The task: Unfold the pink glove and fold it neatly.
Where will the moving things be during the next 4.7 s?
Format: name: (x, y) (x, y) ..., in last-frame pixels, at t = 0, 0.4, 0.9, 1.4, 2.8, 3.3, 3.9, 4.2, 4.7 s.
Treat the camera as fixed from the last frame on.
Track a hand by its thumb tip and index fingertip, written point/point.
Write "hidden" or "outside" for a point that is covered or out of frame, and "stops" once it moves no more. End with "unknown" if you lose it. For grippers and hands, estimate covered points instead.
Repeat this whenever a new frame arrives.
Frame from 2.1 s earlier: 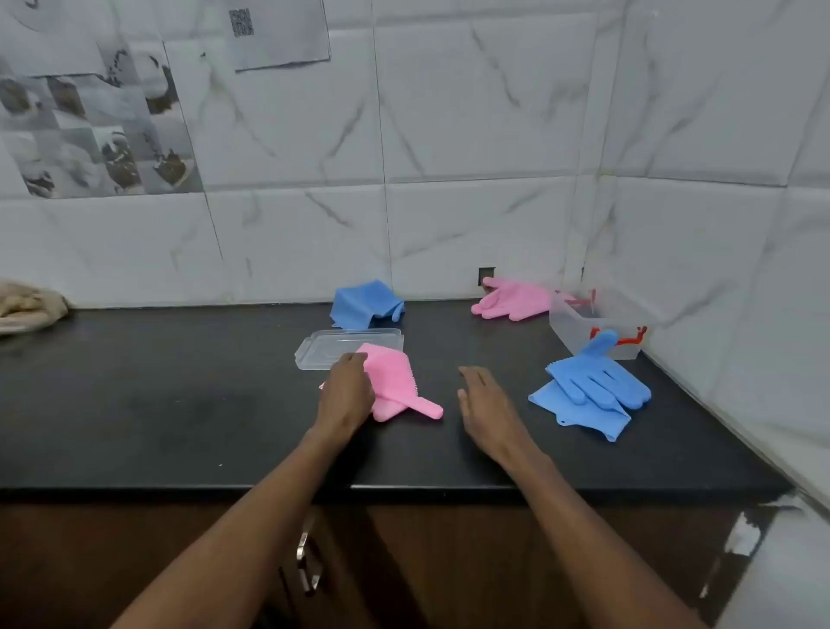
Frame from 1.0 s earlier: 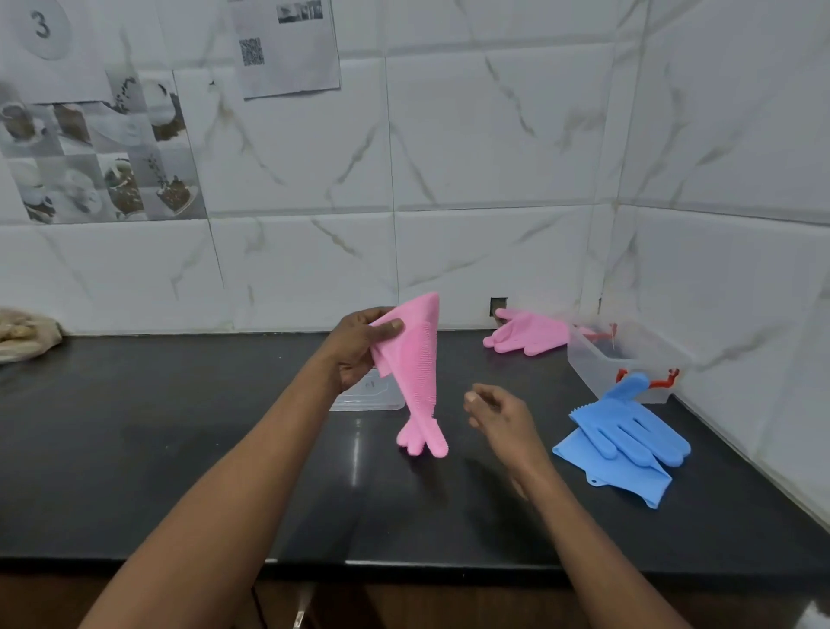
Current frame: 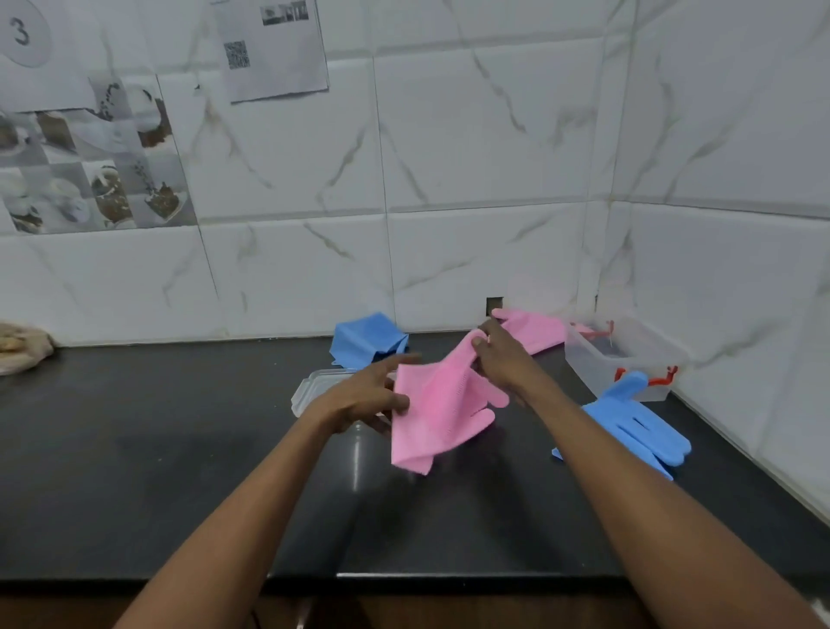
pink silicone glove: (441, 403) (455, 418) (437, 386) (425, 375) (401, 460) (397, 467) stops
pink silicone glove: (534, 329) (534, 329) (534, 329) (534, 329) (534, 329) (534, 329) (534, 329) (528, 331) (494, 336)
left hand: (405, 406)/(419, 363) (472, 390)/(471, 370) (426, 360)/(430, 343) (302, 340)/(364, 319) (310, 453)/(298, 445) (385, 429)/(384, 426) (497, 345)/(494, 329) (494, 344)/(499, 348) (448, 314)/(461, 305)
right hand: (477, 338)/(472, 340) (427, 325)/(425, 325) (457, 404)/(456, 399) (489, 395)/(486, 392) (490, 437)/(497, 423) (485, 428)/(487, 425) (469, 440)/(464, 428) stops

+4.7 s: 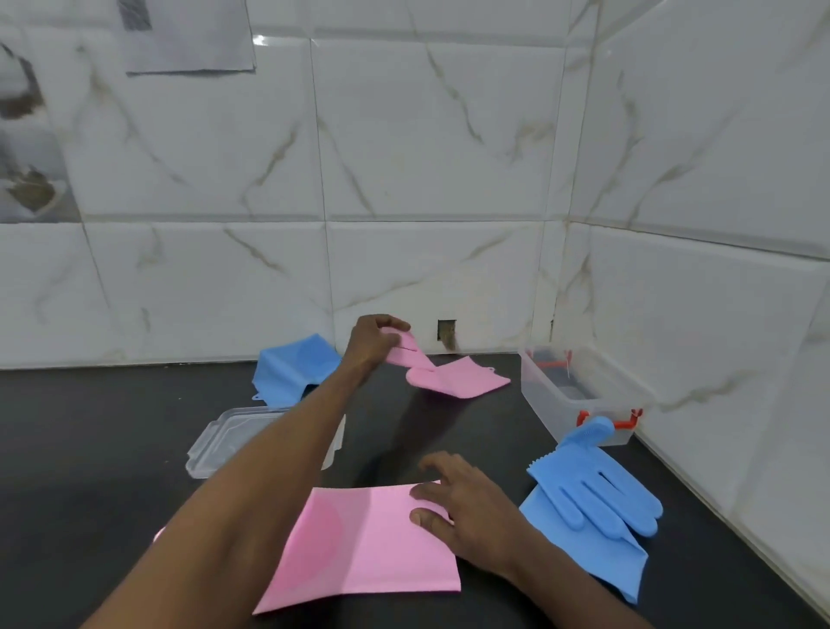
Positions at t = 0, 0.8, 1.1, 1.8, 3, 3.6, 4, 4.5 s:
pink silicone glove: (445, 371) (429, 372) (427, 369) (379, 385) (364, 366) (316, 537) (308, 533) (311, 542)
left hand: (392, 344)/(408, 333) (408, 264)/(424, 262) (392, 244)/(380, 224) (343, 296)/(386, 303) (235, 344)/(327, 343) (200, 521)/(199, 517) (196, 519)/(186, 514) (182, 522)/(185, 518)
right hand: (412, 510)/(410, 484) (426, 336)/(448, 302) (437, 296)/(435, 283) (417, 344)/(414, 325) (457, 400)/(453, 393) (431, 506)/(441, 489) (433, 500)/(439, 493) (422, 512)/(441, 490)

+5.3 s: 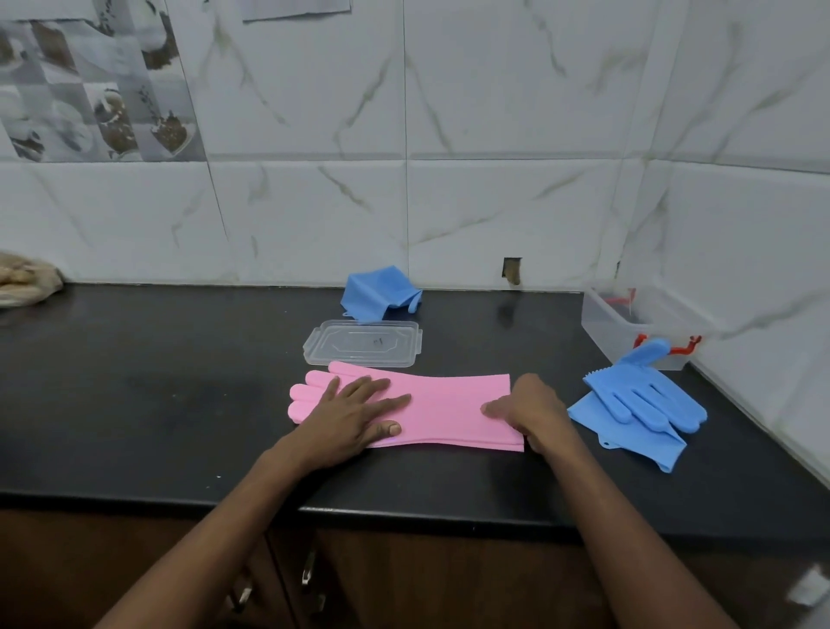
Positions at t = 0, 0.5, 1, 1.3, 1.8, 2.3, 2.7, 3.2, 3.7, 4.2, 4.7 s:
pink silicone glove: (434, 441) (429, 435) (458, 434) (456, 431) (424, 431) (432, 431) (418, 430) (366, 407) (358, 393) (350, 398) (312, 389)
pink silicone glove: (425, 406) (424, 406) (462, 402) (442, 390) (434, 404) (442, 404) (427, 394) (374, 379) (362, 383) (352, 392) (315, 383)
left hand: (395, 425)/(407, 395) (396, 425)/(410, 397) (442, 427)/(452, 398) (437, 423)/(466, 407) (435, 390)/(452, 374) (421, 395)/(444, 392) (403, 386)/(427, 377) (399, 344)/(406, 365) (368, 352)/(348, 371) (339, 366)/(321, 382) (295, 348)/(296, 353)
right hand: (488, 408)/(509, 404) (489, 406)/(502, 400) (538, 404)/(555, 389) (467, 370)/(489, 312) (455, 420)/(442, 354) (471, 402)/(501, 403) (453, 407)/(469, 378) (375, 409)/(390, 337) (371, 422)/(368, 364) (356, 417)/(365, 368) (326, 397)/(338, 372)

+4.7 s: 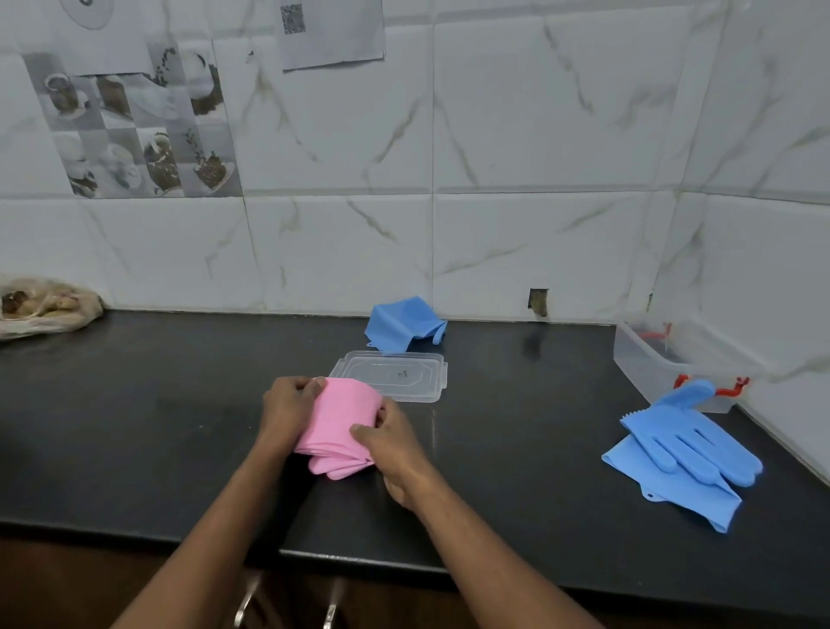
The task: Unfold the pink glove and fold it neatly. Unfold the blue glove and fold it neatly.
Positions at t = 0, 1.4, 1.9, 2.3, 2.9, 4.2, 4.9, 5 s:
pink silicone glove: (340, 419) (357, 425) stops
blue silicone glove: (683, 454) (667, 457) (634, 403) (575, 393) (534, 337) (527, 452) (521, 459) (521, 459)
left hand: (320, 381)/(321, 386) (527, 449)/(518, 427) (572, 342)/(564, 383) (527, 319)/(543, 308) (490, 288)/(496, 265) (419, 421)/(417, 421) (492, 452)/(488, 419) (480, 427)/(478, 415)
right hand: (351, 434)/(363, 408) (682, 423)/(679, 414) (663, 308)/(647, 300) (580, 316)/(592, 304) (575, 402)/(565, 381) (619, 440)/(629, 445) (582, 441)/(576, 421) (575, 446)/(568, 429)

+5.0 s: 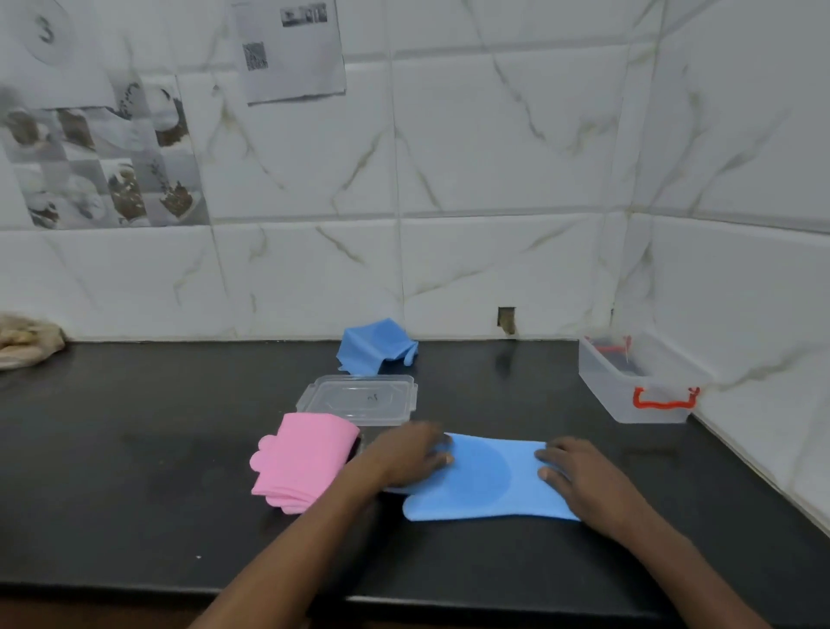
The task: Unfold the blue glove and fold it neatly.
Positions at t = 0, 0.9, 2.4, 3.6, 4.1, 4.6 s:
blue silicone glove: (375, 346) (391, 330) (503, 364) (455, 349) (476, 334) (483, 424)
left hand: (446, 448)/(446, 436) (376, 303)/(378, 301) (458, 312)/(486, 356) (437, 334)/(466, 324) (434, 334)/(421, 320) (390, 361)/(415, 397)
right hand: (539, 464)/(533, 446) (537, 443)/(526, 428) (519, 328)/(496, 321) (491, 378)/(455, 326) (545, 345)/(523, 357) (554, 406)/(556, 406)

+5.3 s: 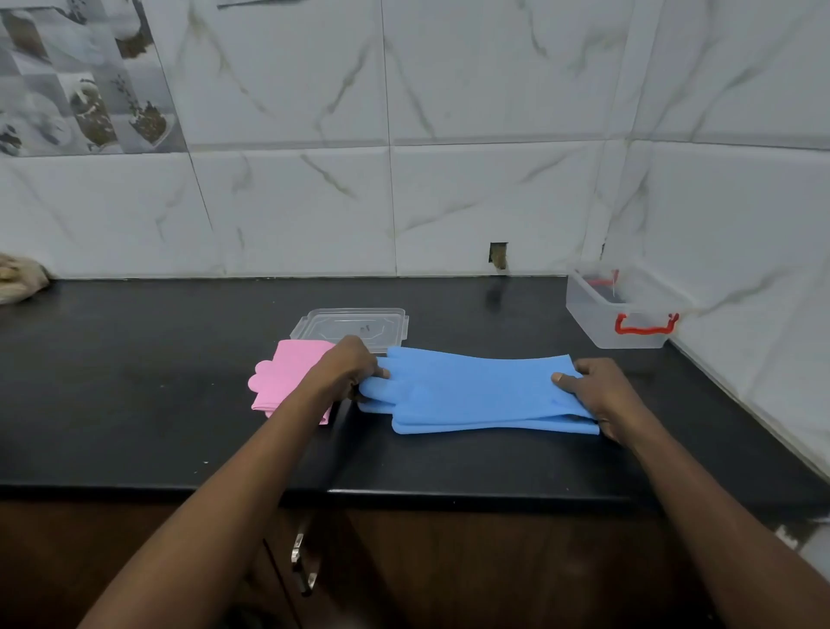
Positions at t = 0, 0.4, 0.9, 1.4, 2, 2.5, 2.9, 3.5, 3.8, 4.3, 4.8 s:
blue silicone glove: (477, 424) (477, 424) (477, 424) (477, 424) (447, 399) (443, 409) (439, 409) (467, 409) (437, 411) (477, 405) (430, 389)
blue silicone glove: (473, 388) (475, 391) (477, 381) (480, 376) (462, 378) (459, 391) (459, 391) (477, 387) (459, 379) (490, 381) (437, 384)
left hand: (389, 376)/(375, 376) (388, 369)/(374, 357) (497, 422)/(517, 401) (495, 417)/(490, 418) (511, 420)/(518, 415) (444, 330)/(457, 356) (475, 375)/(450, 370) (456, 366)/(457, 354) (463, 394)/(457, 358) (501, 396)/(486, 374) (429, 392)/(441, 367)
right hand: (553, 375)/(558, 375) (564, 385)/(577, 380) (605, 393)/(610, 404) (581, 417)/(578, 416) (560, 396)/(596, 402) (489, 389)/(484, 372) (476, 415)/(459, 393) (491, 393)/(519, 396) (471, 392)/(499, 384) (496, 393)/(512, 390) (454, 408)/(443, 360)

